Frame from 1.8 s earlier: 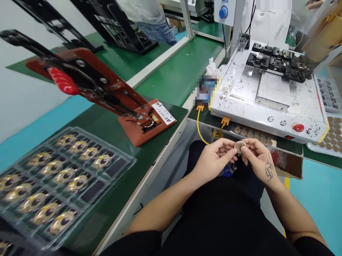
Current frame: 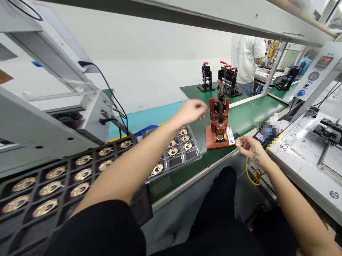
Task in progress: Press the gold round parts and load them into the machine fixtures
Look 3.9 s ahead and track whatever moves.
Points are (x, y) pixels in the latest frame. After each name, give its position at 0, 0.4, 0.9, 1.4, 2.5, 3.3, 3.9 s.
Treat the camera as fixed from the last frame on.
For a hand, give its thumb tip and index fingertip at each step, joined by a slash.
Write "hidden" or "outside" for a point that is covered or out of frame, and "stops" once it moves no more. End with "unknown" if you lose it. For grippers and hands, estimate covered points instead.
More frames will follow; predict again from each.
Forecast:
gold round part: (238, 142) (230, 135) (220, 136) stops
gold round part: (220, 137) (220, 136) (200, 131) (193, 131) (225, 153) (228, 161) outside
red-handled toggle press lever: (221, 84) (221, 84) (221, 84) (225, 80) (223, 113) (223, 113) hidden
left hand: (209, 109)/(210, 110) (223, 140)/(222, 138) (202, 136)/(202, 132) (194, 138)/(196, 132) (224, 158)/(230, 149) (229, 166)/(225, 162) (13, 212)/(14, 211)
right hand: (237, 146)/(237, 140) (229, 137)/(230, 134) (219, 140)/(219, 136) (237, 67)/(220, 77) (232, 150)/(225, 151) (232, 163)/(229, 159) (230, 177)/(229, 168)

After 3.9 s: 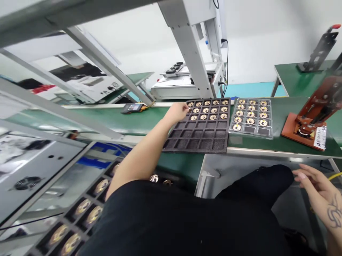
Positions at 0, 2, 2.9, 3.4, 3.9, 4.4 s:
gold round part: (237, 127) outside hidden hidden hidden hidden
left hand: (189, 111)/(189, 111) outside unknown
right hand: (298, 174)/(299, 166) outside unknown

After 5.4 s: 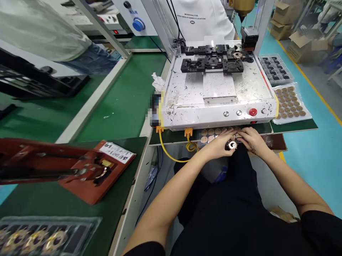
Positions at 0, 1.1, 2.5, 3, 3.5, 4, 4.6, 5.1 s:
gold round part: (232, 145) (222, 146) (207, 160) (208, 160) (209, 158) (202, 156) (199, 160) (195, 161)
small brown disc: (238, 135) (239, 143) (214, 160) (214, 159) (211, 156) (208, 154) (205, 158) (202, 158)
left hand: (233, 150)/(236, 144) (229, 153)/(223, 141) (211, 160)/(217, 148) (213, 160)/(219, 149) (214, 162)/(216, 146) (209, 160)/(210, 155) (206, 160)/(207, 158) (202, 158)/(202, 157)
right hand: (238, 138)/(235, 135) (238, 144)/(241, 141) (216, 157)/(222, 161) (217, 156)/(222, 160) (216, 158)/(215, 155) (208, 156)/(213, 152) (205, 158)/(209, 157) (206, 166)/(192, 154)

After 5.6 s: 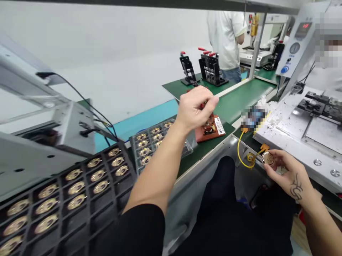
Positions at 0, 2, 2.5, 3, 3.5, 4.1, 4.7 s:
gold round part: (208, 130) (177, 125) (192, 132) (215, 140) (216, 144) (85, 182) outside
gold round part: (268, 158) (208, 130) stops
red-handled toggle press lever: (199, 103) (200, 68) (200, 100) stops
left hand: (219, 101)/(213, 112) (181, 131)/(184, 124) (197, 138)/(200, 129) (217, 146)/(222, 137) (226, 154)/(223, 139) (95, 182)/(94, 181) (147, 161)/(151, 160)
right hand: (266, 164)/(268, 153) (203, 52)/(196, 63) (203, 112)/(192, 103) (226, 136)/(221, 137) (226, 145)/(224, 144) (226, 161)/(226, 155) (233, 163)/(233, 158)

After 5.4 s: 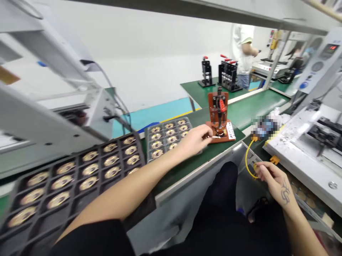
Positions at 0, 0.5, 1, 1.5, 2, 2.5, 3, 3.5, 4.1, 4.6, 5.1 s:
gold round part: hidden outside outside outside outside outside (335, 152) (300, 188) (295, 201) (301, 202) (305, 198)
gold round part: (209, 135) (298, 163) outside outside outside outside outside outside stops
small brown disc: hidden hidden hidden hidden hidden hidden hidden hidden (308, 201) (324, 225) (323, 215)
left hand: (211, 137)/(212, 139) (291, 164)/(293, 167) outside outside outside outside (328, 161)/(329, 149) (298, 195)/(303, 189) (291, 208)/(299, 206) (298, 207)/(303, 204) (310, 210)/(303, 195)
right hand: (259, 166)/(255, 165) (287, 169)/(288, 157) outside outside outside outside outside outside (306, 207)/(302, 198) (323, 232)/(317, 227) (327, 215)/(324, 216)

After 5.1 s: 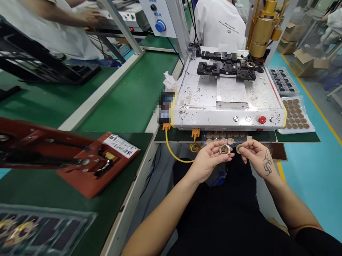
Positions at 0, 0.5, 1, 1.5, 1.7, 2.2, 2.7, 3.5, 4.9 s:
gold round part: (224, 149) (220, 156) (222, 158) (223, 158) (224, 158) (223, 156) (217, 155) (193, 158) (101, 145)
gold round part: (104, 169) (104, 169) (104, 169) (104, 169) (104, 169) (104, 169) (104, 169) (104, 169) (78, 168)
small brown disc: (239, 149) (236, 154) (224, 159) (224, 159) (224, 159) (221, 157) (218, 156) hidden hidden
left hand: (230, 156)/(226, 145) (217, 156)/(222, 148) (218, 158)/(224, 149) (220, 160)/(226, 150) (221, 160)/(227, 150) (223, 163)/(225, 152) (219, 159)/(218, 155) (188, 164)/(190, 157) (96, 169)/(95, 165)
right hand: (240, 148)/(241, 147) (238, 151)/(241, 156) (227, 156)/(232, 161) (227, 156)/(232, 162) (227, 156)/(232, 162) (225, 158)/(229, 157) (220, 155)/(223, 153) (202, 165)/(189, 156) (111, 156)/(110, 150)

